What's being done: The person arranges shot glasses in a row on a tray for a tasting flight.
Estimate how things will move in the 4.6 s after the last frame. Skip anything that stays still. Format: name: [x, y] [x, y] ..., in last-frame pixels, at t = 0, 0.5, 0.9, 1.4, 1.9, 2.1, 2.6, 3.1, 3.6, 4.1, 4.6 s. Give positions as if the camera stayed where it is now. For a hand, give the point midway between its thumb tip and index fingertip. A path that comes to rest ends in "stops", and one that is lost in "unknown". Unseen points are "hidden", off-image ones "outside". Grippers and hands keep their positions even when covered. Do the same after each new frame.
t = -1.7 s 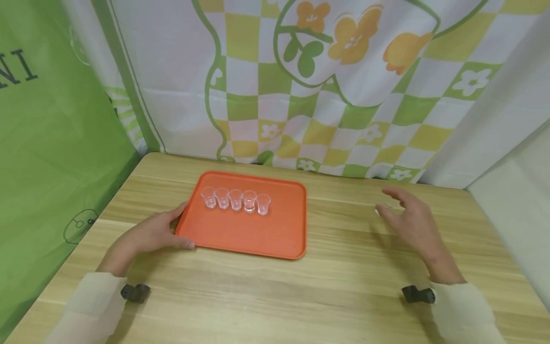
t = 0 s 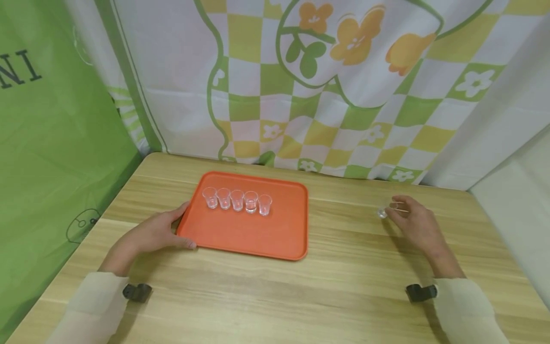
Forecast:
clear shot glass: [386, 209] [384, 210] [381, 209] [363, 208] [337, 204] [328, 202] [306, 202] [290, 208] [281, 209] stops
right hand: [391, 203] [389, 205] [386, 204] [367, 203] [342, 198] [333, 197] [308, 199] [292, 204] [284, 205] [283, 205] [288, 202]

